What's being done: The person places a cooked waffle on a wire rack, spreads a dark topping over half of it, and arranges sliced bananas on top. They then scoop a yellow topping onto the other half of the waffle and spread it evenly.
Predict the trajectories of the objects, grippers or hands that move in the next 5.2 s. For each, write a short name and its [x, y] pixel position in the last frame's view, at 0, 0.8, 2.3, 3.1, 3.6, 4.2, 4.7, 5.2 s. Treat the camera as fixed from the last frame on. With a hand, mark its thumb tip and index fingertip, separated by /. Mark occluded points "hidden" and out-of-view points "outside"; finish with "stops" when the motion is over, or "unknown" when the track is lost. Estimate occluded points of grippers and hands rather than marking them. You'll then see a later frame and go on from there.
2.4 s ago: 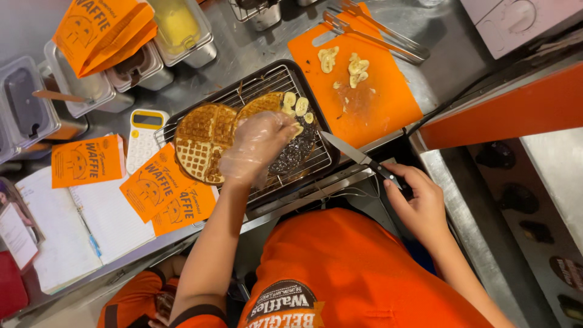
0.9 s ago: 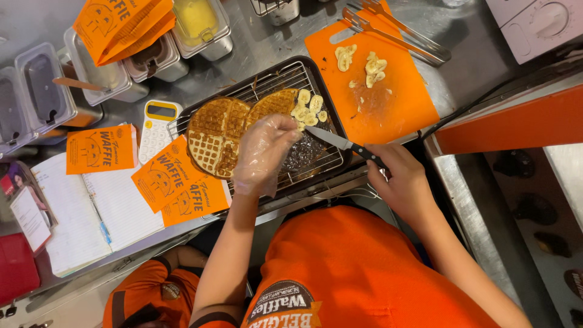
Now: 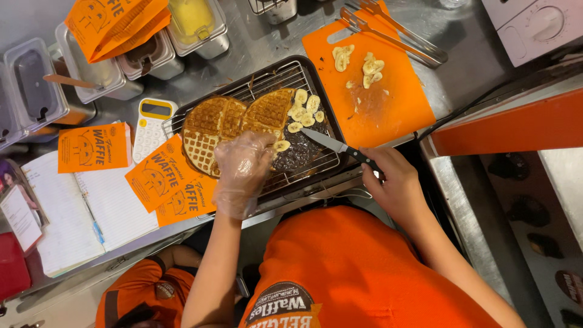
black-handled knife: [346, 149] [365, 147] [403, 117] [411, 108] [408, 127] [406, 118] [411, 120] [400, 114]
clump of banana slices: [372, 70] [372, 70] [372, 70] [375, 81] [377, 75] [384, 74] [373, 75] [371, 82]
left hand: [272, 149]/[275, 141] [284, 134]/[287, 133] [312, 130]/[307, 129] [382, 63]/[375, 67] [324, 140]/[320, 142] [378, 66]/[386, 65] [361, 61]/[361, 67] [362, 80]/[368, 80]
right hand: [366, 165]/[364, 150] [385, 167]/[388, 152] [418, 140]/[422, 127] [418, 132]/[424, 117] [416, 152]/[422, 137] [413, 141]/[419, 128] [418, 147]/[425, 132] [410, 136]/[416, 124]

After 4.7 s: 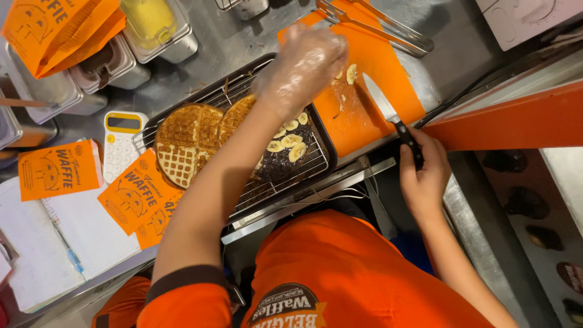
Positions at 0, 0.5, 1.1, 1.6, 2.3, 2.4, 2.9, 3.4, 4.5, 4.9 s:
black-handled knife: [394, 119] [383, 114] [350, 158] [331, 175] [339, 175] [351, 168] [357, 99] [373, 105] [354, 165] [345, 165]
clump of banana slices: [351, 74] [351, 82] [295, 132] [284, 161] stops
left hand: [337, 60]/[338, 66] [340, 79]/[347, 79] [282, 138]/[299, 124] [271, 159]/[265, 161] [282, 167]/[273, 171] [279, 167]/[269, 169] [306, 76]/[307, 73] [304, 61]/[308, 59] [297, 134]/[298, 134] [280, 158]/[274, 149]
right hand: [403, 147]/[410, 131] [395, 136]/[400, 123] [373, 182]/[373, 164] [352, 194]/[348, 176] [362, 193]/[359, 175] [375, 189]/[374, 173] [373, 119]/[376, 107] [389, 126]/[393, 111] [376, 183]/[374, 165] [369, 182]/[365, 166]

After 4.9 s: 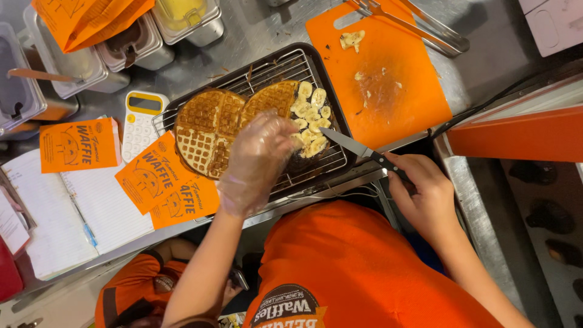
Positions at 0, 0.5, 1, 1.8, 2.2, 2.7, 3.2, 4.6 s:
black-handled knife: [369, 153] [364, 158] [356, 165] [350, 164] [372, 146] [400, 73] [409, 86] [351, 178]
clump of banana slices: [353, 40] [353, 40] [353, 40] [353, 40] [353, 40] [361, 36] [358, 44] [299, 160]
left hand: [303, 141]/[298, 131] [299, 135]/[298, 133] [291, 162]/[289, 131] [283, 179]/[265, 143] [268, 144]/[267, 123] [355, 48]/[358, 36] [350, 51]/[349, 34] [292, 150]/[293, 149]
right hand: [393, 173]/[391, 156] [391, 177]/[388, 158] [383, 183]/[378, 164] [376, 181]/[370, 162] [399, 168]/[400, 152] [416, 94]/[421, 80] [423, 108]/[429, 95] [378, 198]/[375, 179]

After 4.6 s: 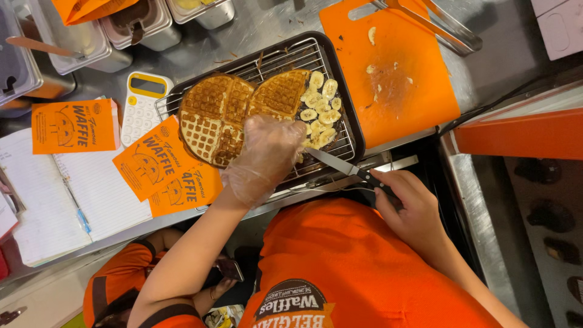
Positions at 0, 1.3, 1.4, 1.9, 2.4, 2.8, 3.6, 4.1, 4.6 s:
black-handled knife: [353, 170] [401, 67] [398, 67] [348, 155] [356, 159] [399, 127] [415, 54] [364, 57] [364, 57]
waffle with chocolate spread: [294, 114] [294, 114] [294, 114] [294, 114] [294, 114] [290, 118] [322, 113] [310, 103] [259, 138]
left hand: [296, 140]/[297, 139] [331, 50]/[328, 51] [323, 54]/[322, 57] [272, 130]/[295, 120] [279, 143]/[293, 137] [278, 111]/[247, 94] [352, 152]/[327, 102] [354, 139]/[332, 91] [262, 154]/[252, 121]
right hand: [379, 191]/[377, 172] [411, 92]/[416, 79] [408, 91]/[414, 77] [374, 175]/[371, 155] [384, 180]/[380, 157] [413, 153]/[420, 136] [426, 80]/[434, 61] [392, 57]/[402, 22] [161, 17]/[164, 2]

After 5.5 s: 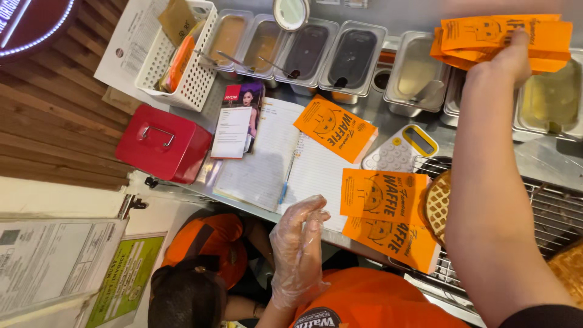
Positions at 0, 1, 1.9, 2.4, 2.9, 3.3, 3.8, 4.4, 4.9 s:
plain round waffle: [445, 205] [445, 205] [445, 205] [445, 205] [445, 205] [445, 205] [460, 209] [457, 202] [452, 201]
stack of orange waffle bags: [503, 42] [344, 164] [341, 150] stops
clear plastic lid: [458, 91] [458, 91] [487, 85] [521, 93] [560, 103] [532, 108] stops
left hand: [315, 219]/[321, 202] [272, 209]/[275, 191] [311, 198]/[318, 184] [316, 197]/[323, 186] [346, 196]/[351, 185] [498, 204]/[514, 183] [495, 214]/[505, 176] [475, 181]/[451, 173] [493, 212]/[491, 178]
right hand: [524, 25]/[522, 26] [348, 161]/[383, 144] [509, 139]/[506, 114] [566, 71]/[566, 58] outside outside outside outside outside

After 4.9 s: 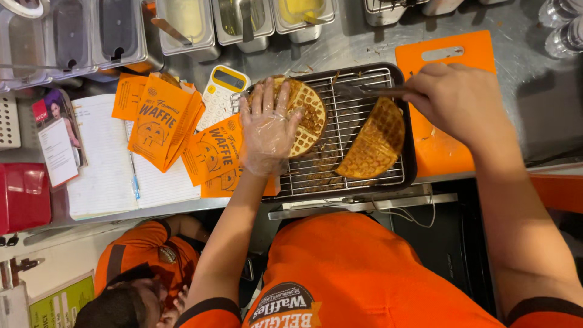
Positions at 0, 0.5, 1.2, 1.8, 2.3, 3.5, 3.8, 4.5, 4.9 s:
plain round waffle: [287, 118] [286, 116] [290, 117] [296, 127] [302, 126] stops
metal tongs: [387, 93] [384, 150] [365, 170] [475, 94] [471, 73] stops
steel pan of yellow spread: [243, 20] [243, 20] [243, 20] [243, 20] [243, 7] [239, 13] [239, 18] [230, 20] [229, 17]
metal spreading spatula: [246, 21] [246, 21] [246, 21] [246, 21] [246, 30] [276, 57] [262, 63] [276, 65] [255, 39]
left hand: [297, 114]/[283, 85] [300, 112]/[286, 81] [281, 79]/[280, 77] [299, 111]/[287, 83] [227, 46]/[237, 56] [237, 71]/[241, 75] [237, 74]/[242, 75] [229, 71]/[238, 76] [228, 70]/[236, 73]
right hand: [401, 103]/[407, 94] [383, 156]/[390, 154] [387, 183]/[389, 167] [472, 125]/[494, 119] [269, 79]/[262, 50] [288, 60]/[273, 45] [276, 72]/[263, 58] [285, 66]/[275, 57] [273, 44]/[263, 33]

